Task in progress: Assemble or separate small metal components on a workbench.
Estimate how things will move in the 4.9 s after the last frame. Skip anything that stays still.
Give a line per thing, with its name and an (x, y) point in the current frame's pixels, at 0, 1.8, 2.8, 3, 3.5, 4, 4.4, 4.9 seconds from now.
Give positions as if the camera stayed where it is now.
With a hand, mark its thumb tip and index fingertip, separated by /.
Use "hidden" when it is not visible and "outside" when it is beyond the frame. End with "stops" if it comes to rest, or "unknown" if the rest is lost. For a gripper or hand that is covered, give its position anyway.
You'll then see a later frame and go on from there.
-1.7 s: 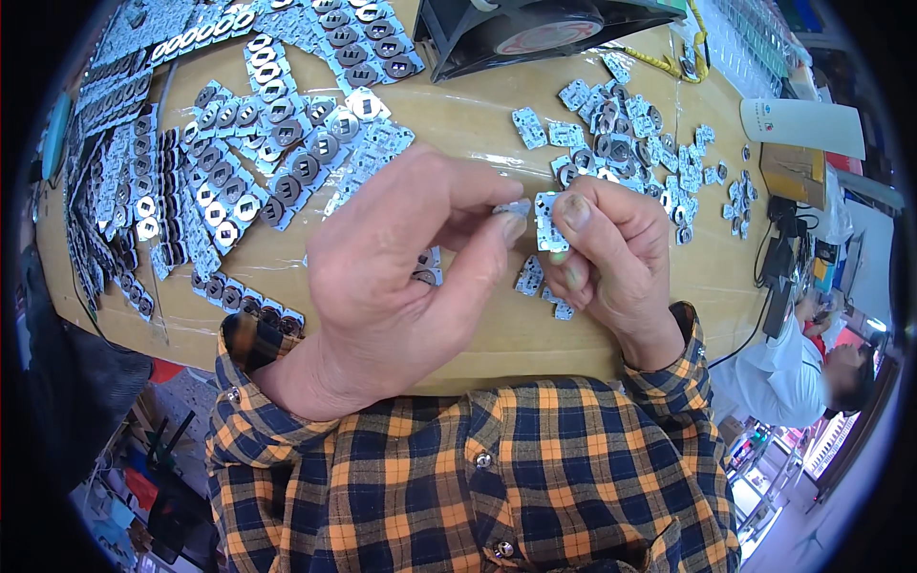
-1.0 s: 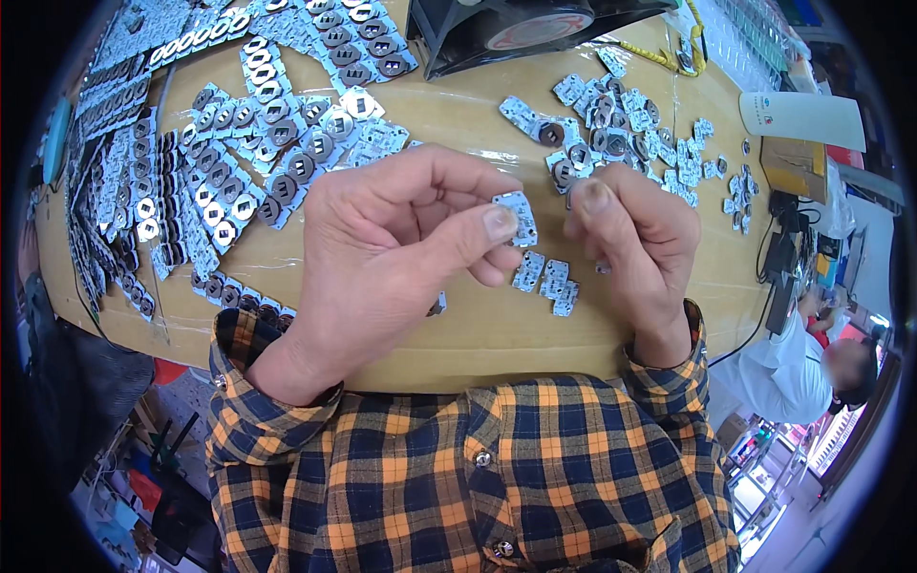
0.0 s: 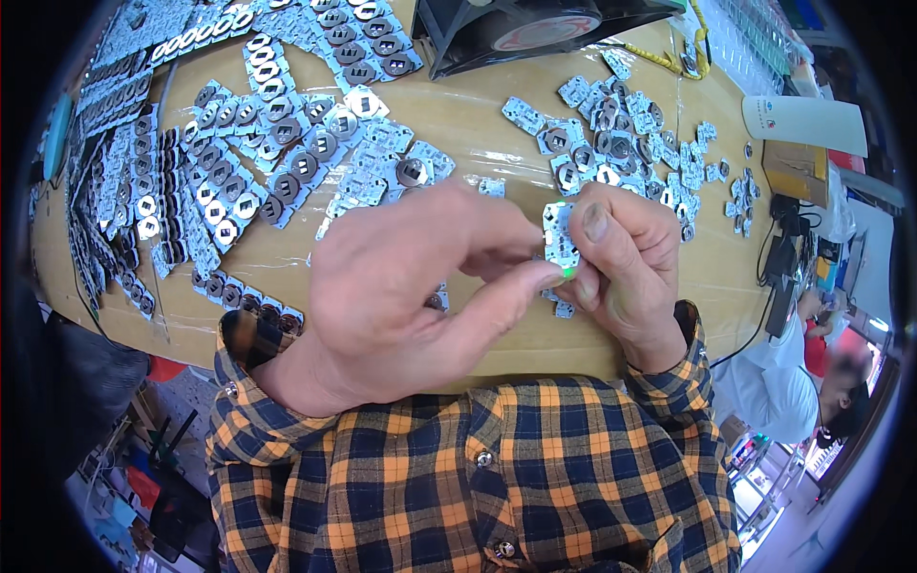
small blue circuit board: (560, 235) (554, 170) stops
silver coin cell battery: hidden (607, 213) (559, 273) hidden hidden hidden hidden hidden
strip of blue circuit boards: hidden (476, 245) (472, 282) (481, 294) (492, 240) stops
left hand: (527, 270)/(529, 233) (462, 248)/(475, 240) (483, 280)/(496, 267) (492, 298)/(503, 282) (500, 250)/(512, 224) (479, 226)/(519, 193) (478, 227)/(510, 198) (495, 248)/(521, 213)
right hand: (588, 212)/(558, 253) (608, 207)/(593, 245) (565, 274)/(576, 299) (549, 289)/(564, 299) (580, 199)/(569, 252) (567, 201)/(554, 246) (566, 197)/(561, 247) (575, 207)/(574, 221)

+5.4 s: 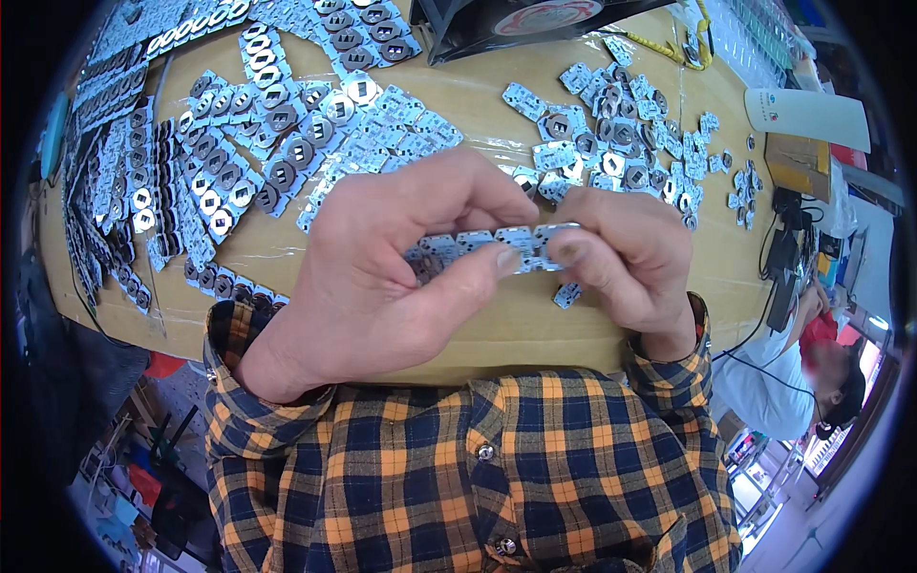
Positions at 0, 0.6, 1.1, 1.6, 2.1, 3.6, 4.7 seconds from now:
strip of blue circuit boards: (487, 248) (532, 219) (488, 186) (461, 189) (439, 193) (444, 217) (480, 214)
small blue circuit board: hidden (563, 215) (548, 246) (563, 219) hidden hidden hidden
left hand: (496, 255)/(519, 220) (493, 225)/(530, 187) (483, 205)/(499, 158) (491, 228)/(522, 198) (436, 201)/(453, 178) (486, 220)/(491, 199) (488, 229)/(509, 193)
right hand: (561, 241)/(562, 257) (582, 188)/(562, 236) (556, 242)/(545, 268) (584, 195)/(565, 239) (522, 183)/(553, 200) (582, 180)/(566, 247) (595, 177)/(576, 216)

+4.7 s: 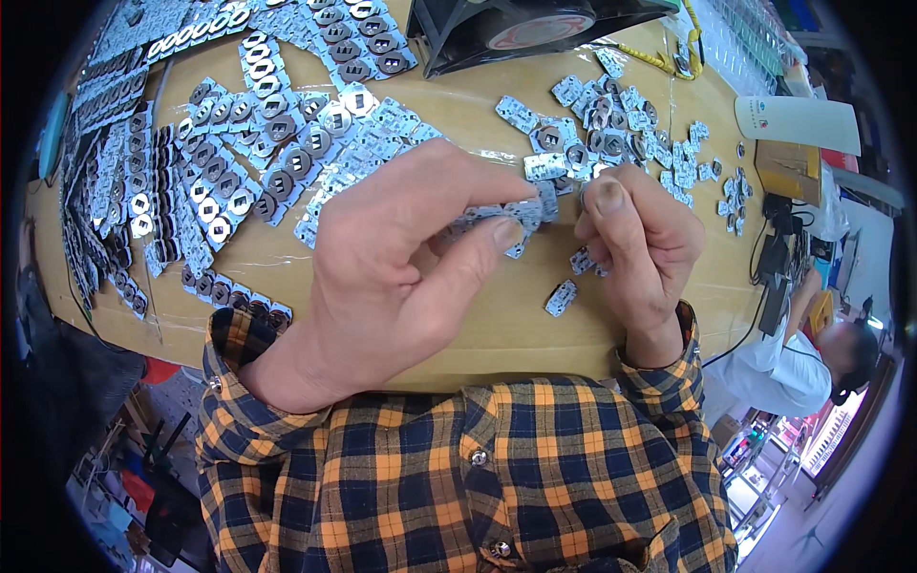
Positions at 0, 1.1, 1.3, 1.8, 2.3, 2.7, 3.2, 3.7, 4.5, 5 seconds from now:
strip of blue circuit boards: (494, 218) (528, 228) (527, 226) (525, 213) (506, 207) (515, 256) (525, 229) (523, 225) (519, 219) (530, 240)
small blue circuit board: hidden hidden hidden hidden hidden (557, 257) (550, 236) (555, 234) (561, 181) hidden
left hand: (502, 233)/(523, 198) (497, 234)/(523, 189) (493, 233)/(528, 194) (495, 231)/(522, 193) (498, 227)/(514, 181) (515, 253)/(525, 228) (498, 236)/(520, 204) (510, 257)/(533, 223) (509, 219)/(505, 193) (515, 236)/(513, 213)
right hand: (604, 184)/(583, 222) (579, 200)/(557, 244) (571, 205)/(554, 250) (580, 196)/(569, 261) (593, 192)/(578, 216) (564, 228)/(556, 283) (571, 207)/(555, 256) (572, 196)/(555, 247) (574, 183)/(582, 195) (578, 210)/(553, 243)

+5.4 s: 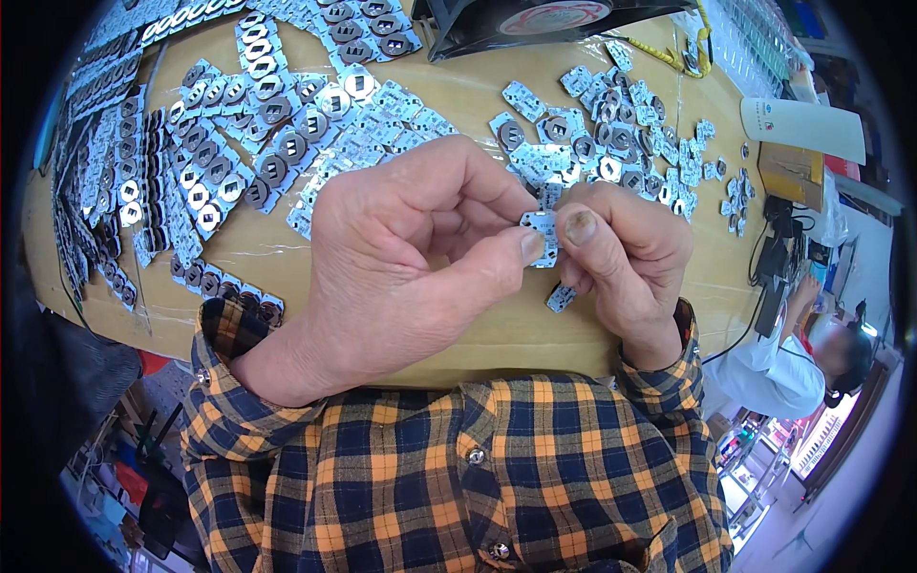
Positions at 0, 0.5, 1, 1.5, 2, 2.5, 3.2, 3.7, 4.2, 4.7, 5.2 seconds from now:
silver coin cell battery: hidden hidden hidden (588, 183) (530, 226) (475, 268) (531, 251) (540, 254) (557, 245) hidden hidden
strip of blue circuit boards: (540, 239) (563, 236) (560, 213) (505, 236) (423, 270) (214, 318) hidden hidden hidden hidden hidden
strip of blue circuit boards: (228, 289) (228, 289) (228, 289) (228, 289) (228, 289) (286, 313) (385, 347) (402, 211) (411, 225) (448, 240) (481, 247)
left hand: (520, 236)/(522, 215) (543, 244)/(536, 207) (530, 244)/(526, 219) (526, 227)/(521, 223) (529, 235)/(508, 226) (249, 348)/(243, 321) (380, 328)/(382, 309) (390, 221)/(392, 158) (390, 232)/(384, 174) (419, 236)/(397, 160) (481, 270)/(499, 236)
right hand: (571, 210)/(554, 239) (594, 195)/(574, 253) (595, 181)/(576, 241) (599, 167)/(585, 216) (478, 327)/(485, 312) (489, 262)/(503, 269) (541, 249)/(535, 276) (537, 262)/(535, 284) (554, 256)/(544, 260) (551, 275)/(541, 264) (561, 238)/(559, 254)

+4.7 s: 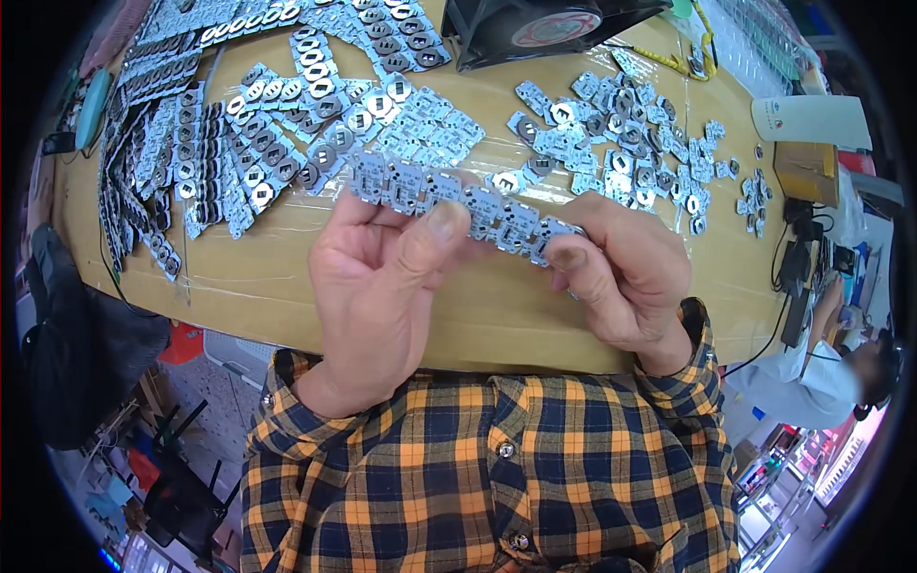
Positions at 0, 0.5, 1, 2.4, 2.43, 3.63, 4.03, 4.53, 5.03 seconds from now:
strip of blue circuit boards: (467, 209) (496, 221) (541, 203) (492, 223) (491, 224) hidden (511, 198) (484, 196) (486, 197)
small blue circuit board: hidden hidden hidden hidden hidden (566, 207) (566, 213) (577, 184) (581, 200)
left hand: (443, 204)/(427, 147) (497, 241)/(512, 212) (496, 217)/(523, 179) (516, 219)/(517, 203) (517, 224)/(516, 209) (505, 217)/(541, 191) (501, 201)/(532, 174) (508, 205)/(530, 168) (508, 198)/(528, 167)
right hand: (558, 245)/(552, 242) (567, 214)/(568, 233) (587, 180)/(573, 219) (583, 206)/(579, 223) (579, 212)/(575, 230) (584, 183)/(564, 226) (576, 185)/(564, 235) (600, 168)/(588, 205) (611, 162)/(598, 216)

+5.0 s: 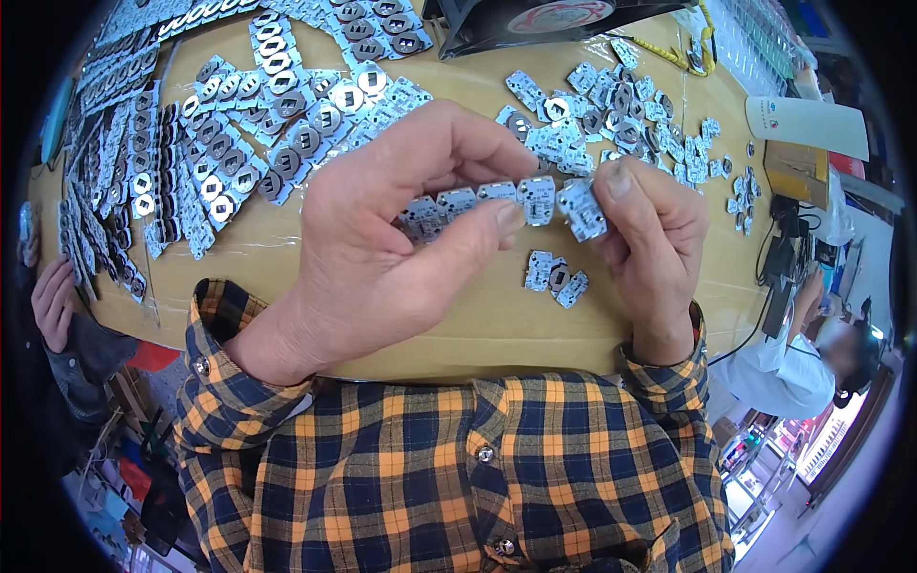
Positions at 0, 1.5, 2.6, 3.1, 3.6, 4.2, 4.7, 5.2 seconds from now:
strip of blue circuit boards: (474, 206) (497, 212) (543, 208) (522, 218) (496, 188) (510, 200) (522, 208) (514, 199)
small blue circuit board: hidden hidden (562, 219) (570, 215) (579, 202) hidden hidden hidden
left hand: (501, 209)/(525, 173) (533, 230)/(520, 208) (504, 217)/(538, 183) (506, 225)/(544, 195) (510, 204)/(533, 162) (523, 213)/(537, 184) stops
right hand: (617, 170)/(597, 225) (569, 235)/(570, 249) (579, 202)/(583, 252) (587, 186)/(576, 235) (608, 185)/(601, 223) (560, 217)/(555, 231) (548, 231)/(559, 235) (603, 178)/(581, 231)

